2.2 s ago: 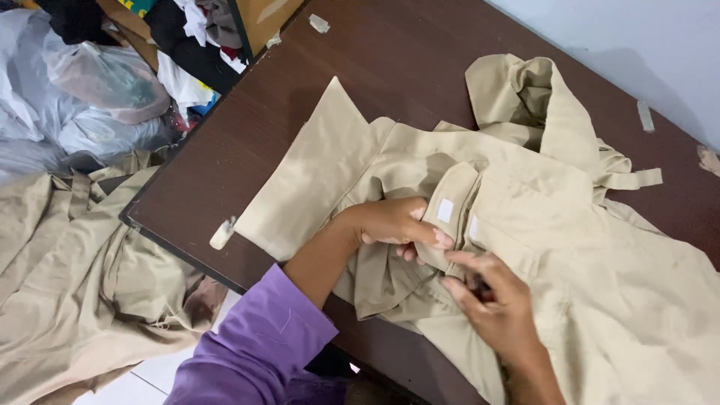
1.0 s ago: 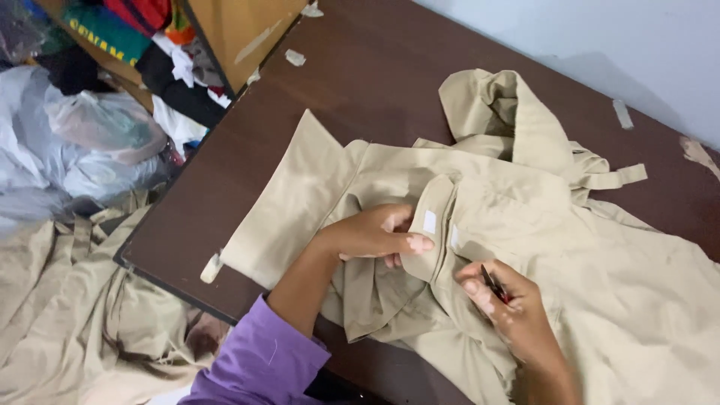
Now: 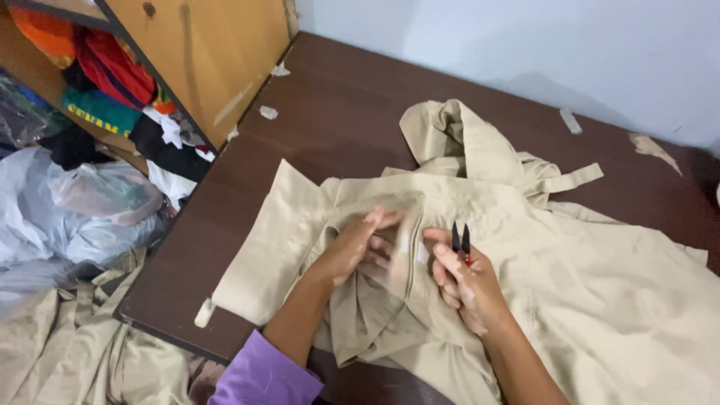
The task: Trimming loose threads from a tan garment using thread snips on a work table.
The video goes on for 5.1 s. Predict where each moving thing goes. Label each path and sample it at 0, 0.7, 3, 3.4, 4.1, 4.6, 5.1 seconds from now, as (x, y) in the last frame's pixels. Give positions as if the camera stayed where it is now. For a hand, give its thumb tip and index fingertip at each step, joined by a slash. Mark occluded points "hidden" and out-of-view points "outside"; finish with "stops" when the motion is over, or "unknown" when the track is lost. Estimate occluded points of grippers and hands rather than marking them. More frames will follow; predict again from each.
tan collared shirt: (484, 264) (485, 269) (443, 250) (492, 148) (475, 246) (469, 242) (503, 229)
red and black thread snips: (462, 244) (447, 252) hidden hidden hidden (657, 335) (542, 220)
left hand: (382, 206)/(408, 215) (421, 235)/(407, 223) (322, 265)/(287, 218) outside (205, 246)/(246, 243) (322, 307)/(318, 258) (407, 155)/(408, 145)
right hand: (438, 245)/(424, 235) (424, 255)/(437, 226) (546, 337)/(539, 341) (671, 183)/(668, 178) unknown

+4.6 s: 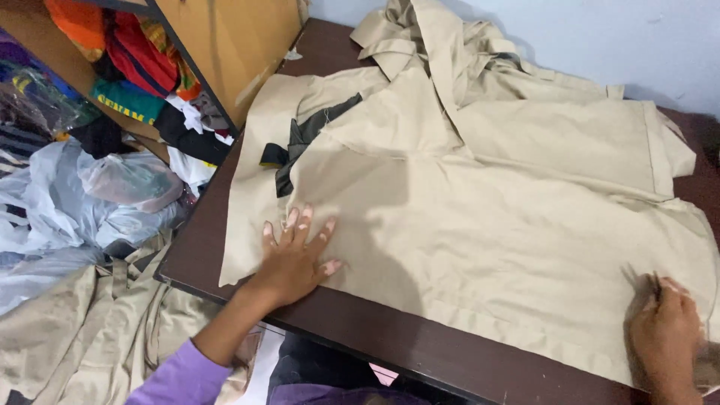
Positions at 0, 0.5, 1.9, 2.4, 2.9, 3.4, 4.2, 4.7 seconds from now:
tan collared shirt: (472, 197) (505, 187) (497, 183) (461, 185) (410, 186) (408, 189) (475, 204) (470, 207)
red and black thread snips: (657, 288) (543, 181) (574, 188) (437, 225) (456, 323) (490, 225) (550, 350) (546, 321)
left hand: (337, 263)/(332, 221) (413, 120)/(413, 112) (384, 304)/(395, 308) (379, 244)/(386, 236) (317, 236)/(304, 211) (421, 326)/(424, 320) (391, 146)/(382, 149) (397, 174)/(390, 167)
right hand: (650, 299)/(657, 281) (546, 184)/(541, 182) (563, 186)/(553, 179) (418, 234)/(416, 235) (436, 335)/(428, 335) (463, 227)/(479, 255) (521, 347)/(526, 347) (655, 258)/(657, 245)

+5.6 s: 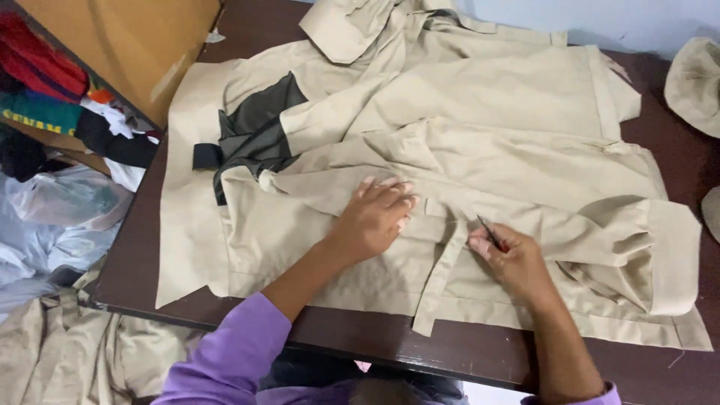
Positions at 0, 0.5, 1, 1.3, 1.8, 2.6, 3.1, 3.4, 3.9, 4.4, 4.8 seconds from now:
tan collared shirt: (439, 174) (420, 174) (402, 181) (396, 179) (391, 161) (376, 157) (374, 156) (373, 157) stops
red and black thread snips: (493, 235) (485, 222) (474, 204) (466, 191) (415, 170) (368, 187) (363, 197) (392, 186) (377, 185) (369, 200) (404, 184)
left hand: (404, 222)/(412, 206) (405, 215)/(410, 191) (342, 176)/(351, 165) (333, 174)/(340, 158) (347, 202)/(349, 187) (358, 219)/(336, 164) (359, 221)/(337, 165) (357, 205)/(347, 177) (336, 188)/(336, 185) (334, 188)/(334, 190) (258, 229)/(274, 261)
right hand: (467, 243)/(468, 232) outside unknown

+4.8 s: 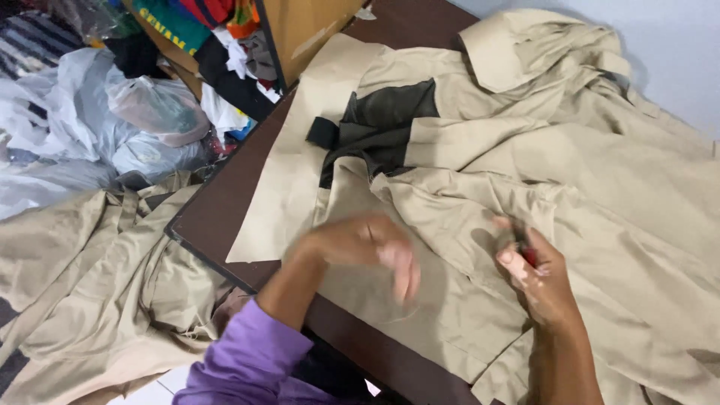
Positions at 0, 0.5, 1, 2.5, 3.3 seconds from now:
tan collared shirt: (495, 208) (484, 203) (511, 218) (511, 214) (523, 217)
red and black thread snips: (524, 246) (514, 288) hidden (477, 263) (517, 251)
left hand: (393, 249)/(392, 287) (361, 162)/(371, 141) (371, 197)/(385, 166) (425, 222)/(428, 227) (462, 240)/(442, 203)
right hand: (491, 252)/(493, 226) (515, 306)/(521, 280) (654, 309)/(670, 293) (470, 264)/(458, 262) (520, 232)/(491, 252)

